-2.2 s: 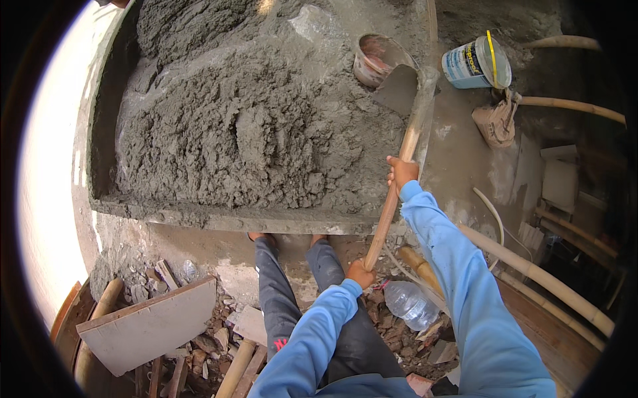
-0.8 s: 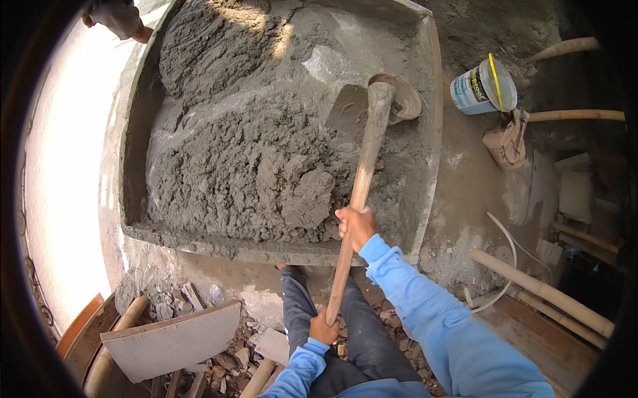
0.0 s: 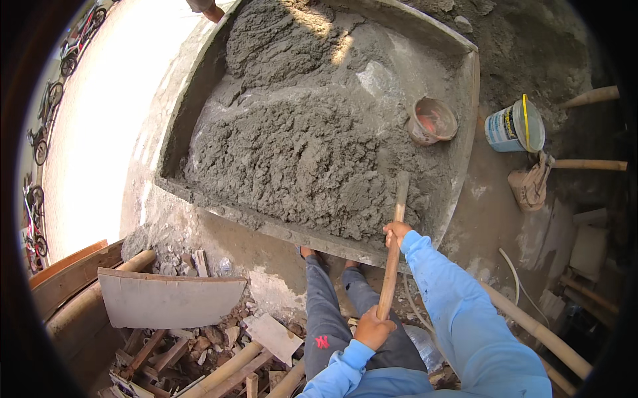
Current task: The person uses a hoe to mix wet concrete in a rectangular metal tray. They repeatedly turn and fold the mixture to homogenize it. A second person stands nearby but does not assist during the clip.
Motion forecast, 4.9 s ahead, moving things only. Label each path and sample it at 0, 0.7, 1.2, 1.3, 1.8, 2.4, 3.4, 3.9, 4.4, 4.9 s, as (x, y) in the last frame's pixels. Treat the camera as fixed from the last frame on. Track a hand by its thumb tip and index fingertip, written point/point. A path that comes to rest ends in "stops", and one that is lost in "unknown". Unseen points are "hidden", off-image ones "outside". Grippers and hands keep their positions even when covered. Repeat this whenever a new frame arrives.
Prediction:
wooden-handled hoe: (397, 224) (375, 277) (357, 187) (347, 149) (352, 235) (322, 208) (353, 261) (354, 157) (354, 231) (358, 284)
left hand: (392, 324)/(385, 319) (273, 360)/(271, 356) (329, 320)/(322, 310) (339, 292)/(331, 282) (327, 357)/(322, 345) (337, 326)/(333, 318) (316, 378)/(313, 370) (344, 298)/(341, 283) (341, 346)/(336, 337) (276, 363)/(278, 357)
right hand: (384, 227)/(384, 228) (332, 279)/(338, 286) (331, 210)/(336, 212) (327, 165)/(333, 168) (330, 252)/(339, 254) (314, 222)/(315, 222) (319, 280)/(326, 279) (339, 175)/(343, 175) (350, 230)/(350, 233) (321, 286)/(327, 286)

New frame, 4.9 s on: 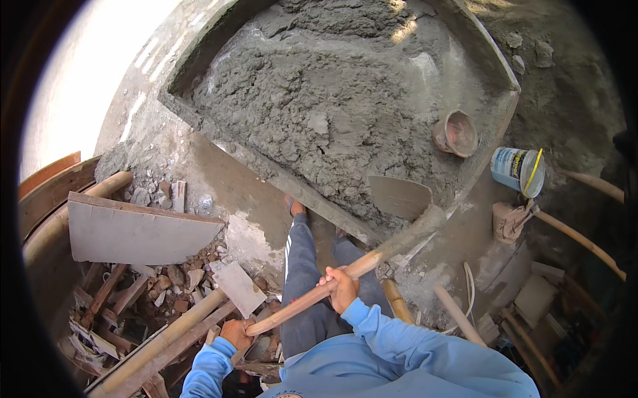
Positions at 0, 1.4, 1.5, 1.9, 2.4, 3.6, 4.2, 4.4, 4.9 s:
wooden-handled hoe: (366, 264) (480, 176) (465, 189) (428, 210) (451, 115) (362, 248) (466, 171) (460, 173) (411, 240)
left hand: (263, 328)/(264, 321) (416, 246)/(416, 235) (405, 268)/(404, 259) (384, 303)/(379, 294) (469, 201)/(463, 194) (283, 330)/(279, 325) (439, 247)/(436, 239) (437, 263)/(433, 255) (408, 327)/(399, 321)
right hand: (333, 258)/(338, 260) (467, 167)/(466, 172) (451, 185)/(451, 189) (412, 215)/(414, 218) (440, 121)/(443, 124) (346, 253)/(349, 256) (455, 169)/(456, 173) (447, 172)/(448, 175) (394, 235)/(394, 238)

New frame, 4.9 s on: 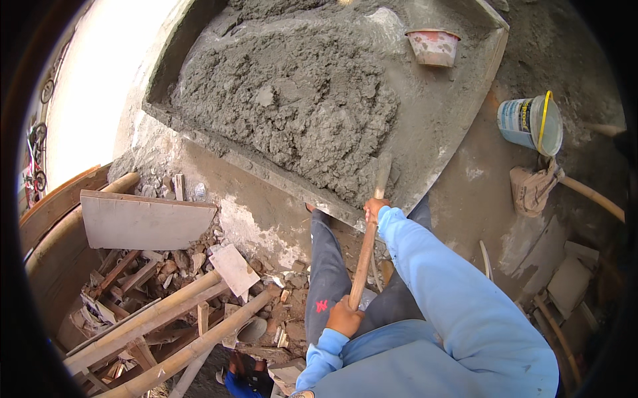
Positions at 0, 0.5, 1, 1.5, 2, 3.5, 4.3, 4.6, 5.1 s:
wooden-handled hoe: (375, 207) (348, 234) (320, 164) (379, 111) (358, 187) (399, 181) (376, 229) (377, 242) (401, 128)
left hand: (362, 313)/(353, 305) (305, 326)/(304, 318) (401, 254)/(395, 256) (413, 259)/(404, 248) (372, 311)/(367, 303) (450, 280)/(444, 275) (345, 331)/(341, 326) (330, 338)/(328, 333) (407, 269)/(397, 259)
right hand: (366, 205)/(365, 208) (326, 239)/(332, 239) (317, 168)/(322, 166) (351, 140)/(358, 138) (352, 191)/(355, 193) (373, 200)/(376, 193) (361, 232)/(365, 230) (350, 246)/(355, 245) (391, 142)/(394, 142)

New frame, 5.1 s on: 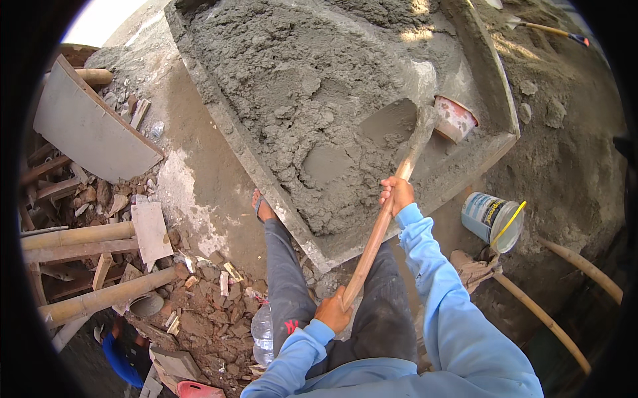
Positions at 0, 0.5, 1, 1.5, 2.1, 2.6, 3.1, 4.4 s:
wooden-handled hoe: (402, 175) (357, 241) (331, 269) (406, 105) (337, 135) (327, 265) (326, 117) (362, 218)
left hand: (350, 309)/(341, 296) (304, 366)/(296, 349) (233, 345)/(231, 336) (351, 228)/(342, 211) (314, 254)/(304, 242) (243, 336)/(241, 331) (315, 257)/(306, 245) (300, 344)/(294, 332)
right hand: (383, 182)/(386, 184) (341, 239)/(343, 241) (310, 264)/(315, 265) (388, 107)/(390, 111) (326, 133)/(329, 138) (283, 273)/(292, 271) (302, 129)/(308, 130) (341, 222)/(345, 225)

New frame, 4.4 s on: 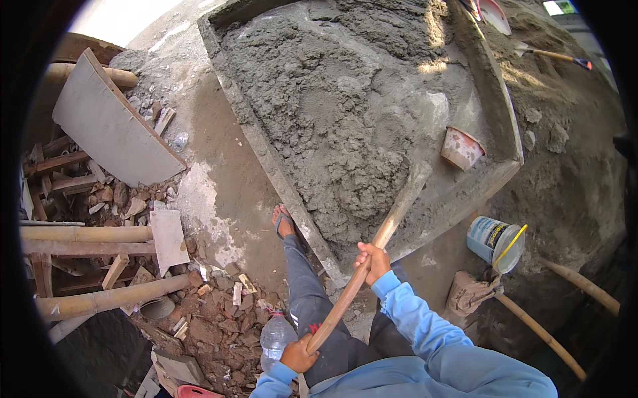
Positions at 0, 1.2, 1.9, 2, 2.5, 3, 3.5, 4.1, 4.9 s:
wooden-handled hoe: (381, 239) (349, 232) (388, 243) (377, 262) (344, 259) (401, 176) (386, 275) (371, 265) (339, 201)
left hand: (319, 350)/(313, 339) (308, 348)/(304, 342) (342, 357)/(335, 344) (296, 369)/(292, 356) (251, 344)/(246, 336) (342, 295)/(333, 285) (302, 364)/(302, 355) (301, 363)/(299, 350) (318, 318)/(311, 309)
right hand: (363, 242)/(366, 245) (333, 239)/(334, 241) (371, 240)/(371, 242) (358, 259)/(361, 263) (325, 260)/(327, 262) (382, 180)/(380, 182) (372, 271)/(376, 273) (354, 261)/(354, 263) (322, 211)/(325, 211)

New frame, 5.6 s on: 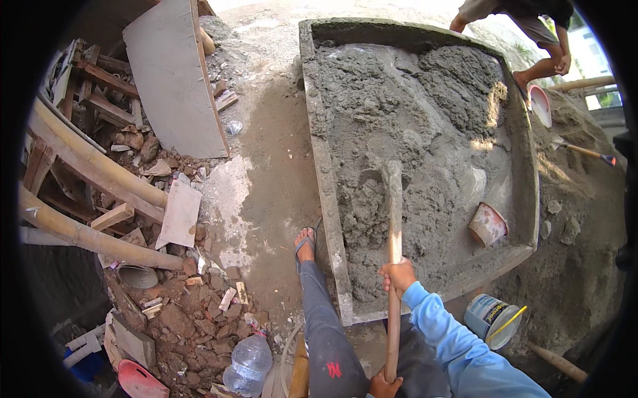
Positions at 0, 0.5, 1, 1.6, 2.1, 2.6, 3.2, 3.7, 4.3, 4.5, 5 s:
wooden-handled hoe: (395, 251) (326, 70) (361, 155) (357, 112) (407, 268) (394, 149) (388, 279) (375, 232) (392, 240) (415, 271) (435, 152)
left hand: (401, 367)/(390, 358) (320, 151)/(310, 139) (368, 315)/(358, 305) (377, 235)/(369, 228) (404, 361)/(394, 357) (413, 238)/(406, 235) (309, 382)/(307, 374) (336, 354)/(332, 343) (439, 343)/(430, 340) (458, 374)/(448, 375) (438, 228)/(431, 225)
right hand: (381, 260)/(384, 258) (320, 74)/(322, 86) (348, 159)/(353, 162) (349, 116)/(352, 121) (393, 274)/(398, 271) (388, 154)/(393, 157) (364, 283)/(369, 285) (362, 238)/(362, 239) (381, 254)/(382, 254) (410, 285)/(414, 282) (421, 153)/(424, 162)

